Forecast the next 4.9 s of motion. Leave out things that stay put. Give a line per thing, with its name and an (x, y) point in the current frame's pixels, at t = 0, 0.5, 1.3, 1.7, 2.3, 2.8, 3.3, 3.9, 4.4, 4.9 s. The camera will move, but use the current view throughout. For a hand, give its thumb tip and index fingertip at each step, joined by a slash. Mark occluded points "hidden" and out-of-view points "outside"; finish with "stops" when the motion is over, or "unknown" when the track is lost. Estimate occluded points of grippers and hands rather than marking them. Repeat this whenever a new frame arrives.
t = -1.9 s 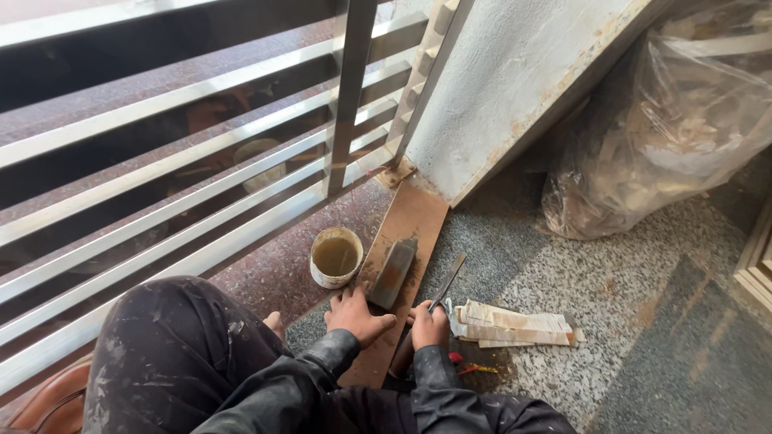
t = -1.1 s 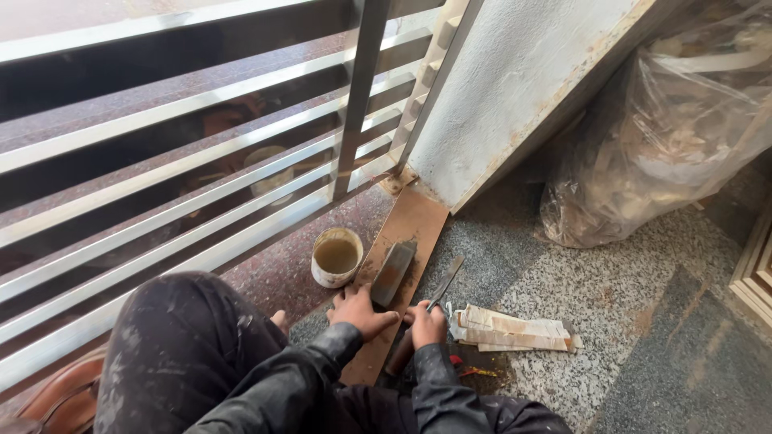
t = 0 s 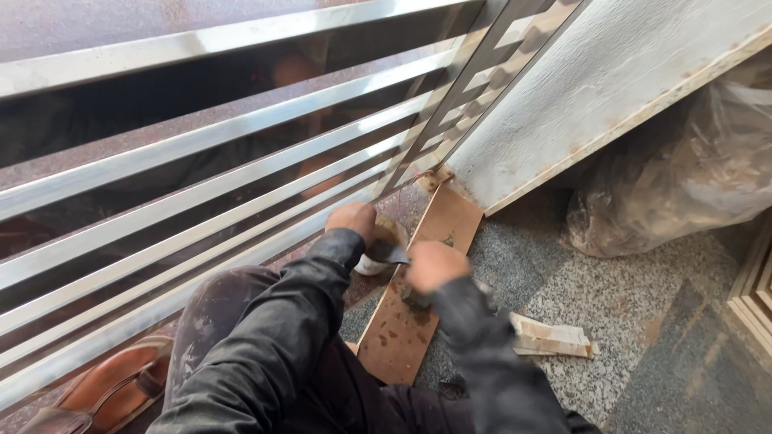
steel chisel with wooden handle: (425, 265) (484, 319) (503, 320) (463, 320) (452, 326) (450, 320) (444, 335) (451, 295) (466, 325) (489, 361)
left hand: (374, 221)/(371, 221) (393, 245)/(385, 246) (445, 330)/(440, 279) (426, 383)/(425, 322) (427, 361)/(434, 315) (435, 360)/(433, 299) (432, 362)/(425, 309) (433, 317)/(429, 283) (445, 336)/(455, 296) (456, 377)/(464, 319)
right hand: (415, 273)/(418, 267) (480, 322)/(481, 309) (489, 307)/(505, 285) (453, 322)/(452, 292) (442, 327)/(440, 298) (440, 324)/(435, 302) (440, 314)/(437, 293) (435, 298)/(437, 284) (455, 320)/(463, 293) (469, 360)/(494, 316)

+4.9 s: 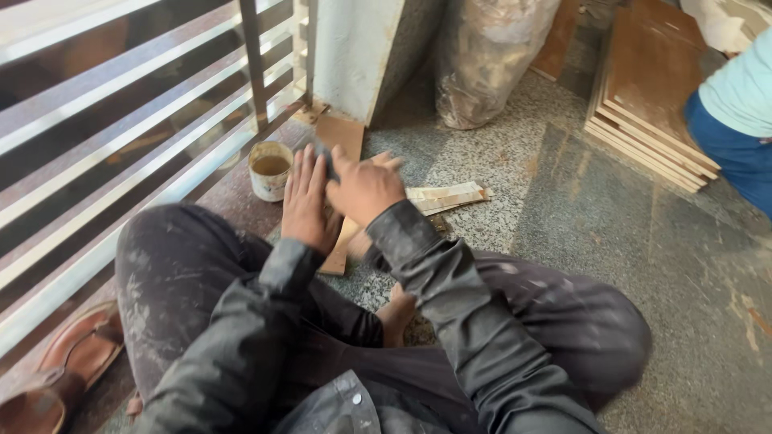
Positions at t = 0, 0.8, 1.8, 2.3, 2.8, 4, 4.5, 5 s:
steel chisel with wooden handle: (350, 183) (366, 188) (364, 193) (360, 168) (365, 168) (365, 192) (356, 175) (358, 161)
left hand: (338, 209)/(318, 158) (363, 204)/(345, 180) (363, 218)/(343, 179) (355, 189)/(338, 149) (357, 201)/(339, 161) (364, 213)/(338, 175) (358, 202)/(334, 163) (361, 195)/(334, 160)
right hand: (332, 183)/(342, 151) (355, 187)/(349, 174) (350, 183)/(345, 173) (347, 171)/(345, 158) (349, 172)/(350, 169) (357, 187)/(340, 177) (353, 184)/(345, 176) (343, 169)/(344, 171)

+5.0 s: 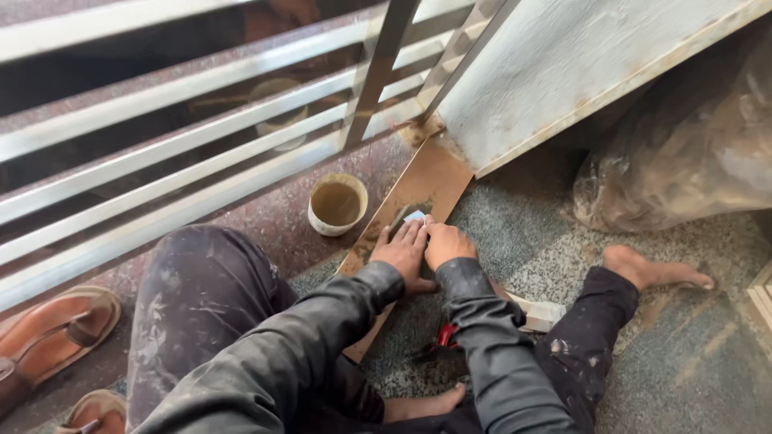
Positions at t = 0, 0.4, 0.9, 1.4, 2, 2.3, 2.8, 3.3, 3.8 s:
steel chisel with wooden handle: (446, 247) (446, 257) (438, 249) (438, 250) (410, 307) (433, 265) (432, 295) (428, 312) (425, 310)
left hand: (429, 302)/(417, 232) (433, 305)/(423, 239) (414, 305)/(407, 234) (420, 303)/(410, 229) (403, 341)/(395, 260) (416, 310)/(408, 243) (411, 323)/(409, 256) (406, 334)/(412, 265) (405, 330)/(409, 265)
right hand: (423, 246)/(421, 244) (424, 249)/(422, 246) (416, 230)/(420, 239) (423, 230)/(423, 230) (406, 281)/(411, 260) (421, 246)/(421, 244) (417, 275)/(420, 264) (417, 291)/(423, 273) (420, 285)/(425, 273)

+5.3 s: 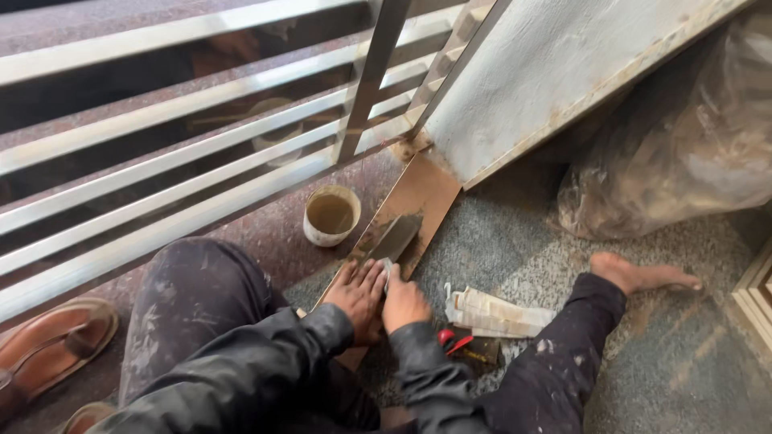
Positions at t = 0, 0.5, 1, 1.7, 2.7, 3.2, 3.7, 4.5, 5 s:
steel chisel with wooden handle: (405, 301) (417, 312) (414, 321) (418, 285) (408, 320) (402, 333) (406, 335) (419, 305) (417, 324)
left hand: (377, 337)/(381, 272) (402, 360)/(401, 285) (396, 348)/(397, 284) (414, 327)/(403, 257) (384, 315)/(394, 283) (386, 318)/(395, 284) (389, 317)/(397, 286) (398, 298)/(407, 268) (397, 305)/(408, 277)
right hand: (394, 300)/(396, 276) (405, 298)/(403, 276) (403, 308)/(413, 276) (407, 268)/(410, 267) (405, 305)/(409, 286) (403, 316)/(409, 291) (404, 315)/(413, 289) (411, 299)/(416, 279) (411, 311)/(416, 290)

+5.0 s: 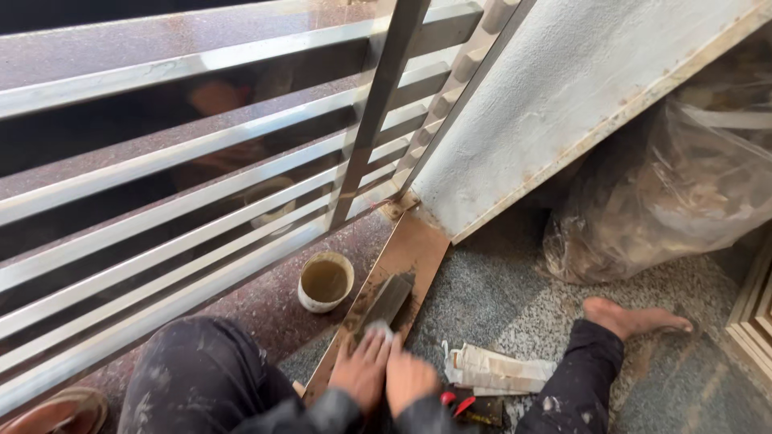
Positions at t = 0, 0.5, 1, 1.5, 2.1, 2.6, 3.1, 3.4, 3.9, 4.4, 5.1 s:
steel chisel with wooden handle: (407, 370) (400, 373) (397, 370) (400, 357) (402, 326) (404, 368) (407, 319) (398, 368) (399, 353) (400, 336) (407, 324)
left hand: (385, 352)/(394, 321) (382, 348)/(389, 316) (381, 346)/(389, 312) (380, 349)/(388, 314) (377, 351)/(385, 313) (383, 362)/(378, 328) (419, 310)/(412, 318) (412, 341)/(403, 348) (414, 325)/(401, 331) (410, 313)/(396, 320) (414, 303)/(401, 310)
right hand: (399, 356)/(403, 334) (396, 354)/(401, 327) (390, 352)/(395, 325) (392, 341)/(395, 322) (393, 317)/(396, 316) (396, 379)/(395, 336) (410, 343)/(416, 331) (393, 383)/(389, 364) (397, 375)/(401, 359) (400, 360)/(402, 357) (400, 349)/(409, 343)

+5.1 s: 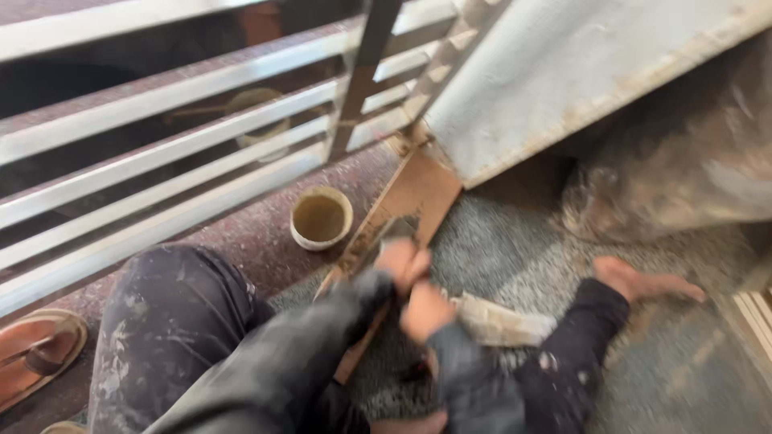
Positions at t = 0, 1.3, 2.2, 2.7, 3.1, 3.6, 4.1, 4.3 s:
steel chisel with wooden handle: (417, 283) (423, 262) (419, 267) (433, 249) (428, 254) (428, 252) (411, 265) (397, 323)
left hand: (428, 263)/(412, 268) (429, 252)/(424, 259) (425, 254)/(416, 261) (429, 240)/(422, 250) (429, 251)/(422, 258) (431, 241)/(422, 252) (411, 251)/(403, 263) (407, 283)/(397, 293)
right hand: (408, 308)/(417, 303) (418, 285)/(427, 282) (415, 292)/(418, 291) (424, 278)/(430, 270) (431, 280)/(436, 275) (423, 278)/(429, 274) (408, 291)/(412, 291) (394, 344)/(402, 334)

